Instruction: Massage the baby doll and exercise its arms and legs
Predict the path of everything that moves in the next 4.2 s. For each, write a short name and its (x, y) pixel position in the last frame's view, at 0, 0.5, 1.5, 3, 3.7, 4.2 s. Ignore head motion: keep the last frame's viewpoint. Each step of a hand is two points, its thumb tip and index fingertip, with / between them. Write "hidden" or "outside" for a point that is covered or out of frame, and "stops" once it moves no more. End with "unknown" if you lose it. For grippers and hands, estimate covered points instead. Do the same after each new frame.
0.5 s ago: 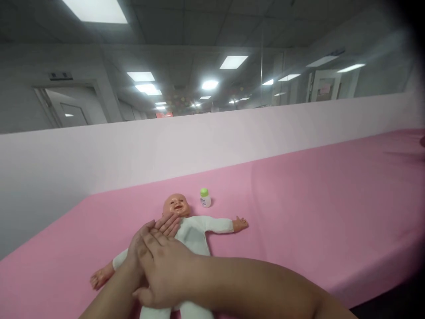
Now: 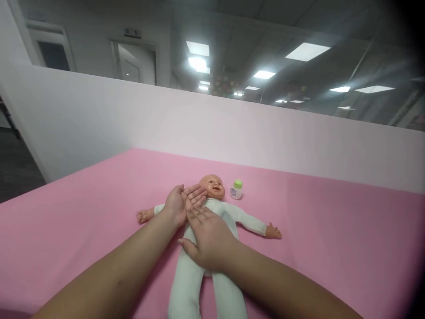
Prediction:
left hand: (187, 186)/(199, 185) (200, 190)/(202, 188) (190, 183)/(204, 184) (181, 178)/(201, 183) (185, 180)/(204, 185) (187, 180)/(209, 183)
right hand: (179, 240)/(187, 208) (177, 255)/(185, 209) (179, 249)/(185, 207) (181, 250)/(186, 206) (183, 237)/(191, 204) (184, 242)/(186, 206)

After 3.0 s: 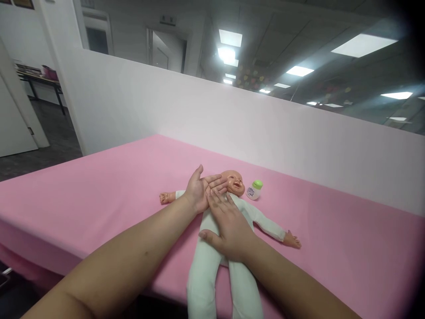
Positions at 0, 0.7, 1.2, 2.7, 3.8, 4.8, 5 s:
left hand: (203, 166)/(221, 174) (208, 169)/(224, 177) (210, 169)/(230, 176) (219, 175)/(224, 180) (240, 202)/(242, 208) (229, 209)/(235, 203) (219, 195)/(222, 194)
right hand: (199, 233)/(207, 194) (201, 221)/(210, 193) (203, 226)/(207, 193) (211, 222)/(212, 192) (243, 206)/(236, 202) stops

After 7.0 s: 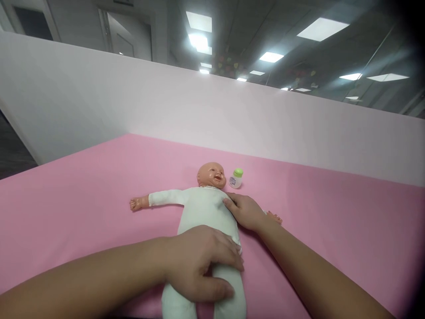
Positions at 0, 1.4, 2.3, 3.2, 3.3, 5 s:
left hand: (232, 295)/(256, 281) (198, 191)/(203, 192) (200, 193)/(206, 194) (228, 265)/(247, 264) (228, 250)/(242, 237) (201, 197)/(207, 192)
right hand: (224, 198)/(221, 198) (218, 301)/(193, 256) (222, 200)/(217, 192) (229, 195)/(227, 205) (229, 196)/(226, 204) (214, 224)/(210, 196)

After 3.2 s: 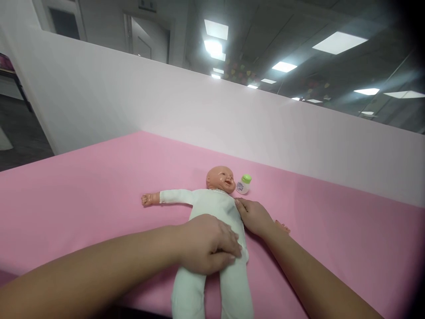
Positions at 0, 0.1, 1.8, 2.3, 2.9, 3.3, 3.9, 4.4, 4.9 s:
left hand: (236, 269)/(256, 271) (236, 254)/(250, 243) (210, 198)/(215, 193) (210, 199)/(215, 195) (204, 199)/(216, 193) (197, 204)/(214, 190) (195, 206)/(212, 193) (192, 209)/(215, 195) (193, 210)/(215, 199)
right hand: (237, 199)/(233, 209) (237, 200)/(232, 208) (221, 226)/(218, 198) unknown

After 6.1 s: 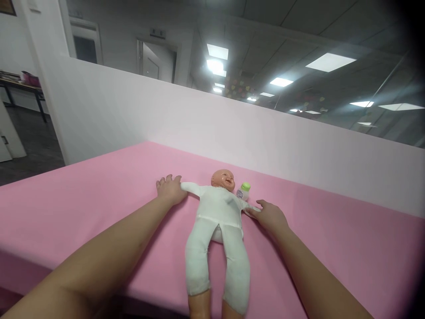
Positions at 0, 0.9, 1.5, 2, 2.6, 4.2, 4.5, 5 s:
left hand: (185, 190)/(179, 178) (179, 183)/(175, 175) (179, 182)/(176, 178) (179, 182)/(176, 177) (180, 182)/(175, 175) stops
right hand: (247, 207)/(257, 201) (265, 204)/(269, 209) (274, 193)/(263, 200) (270, 193)/(261, 202) (271, 196)/(264, 200) (267, 208)/(265, 209) (266, 203)/(264, 204) (266, 203)/(264, 208)

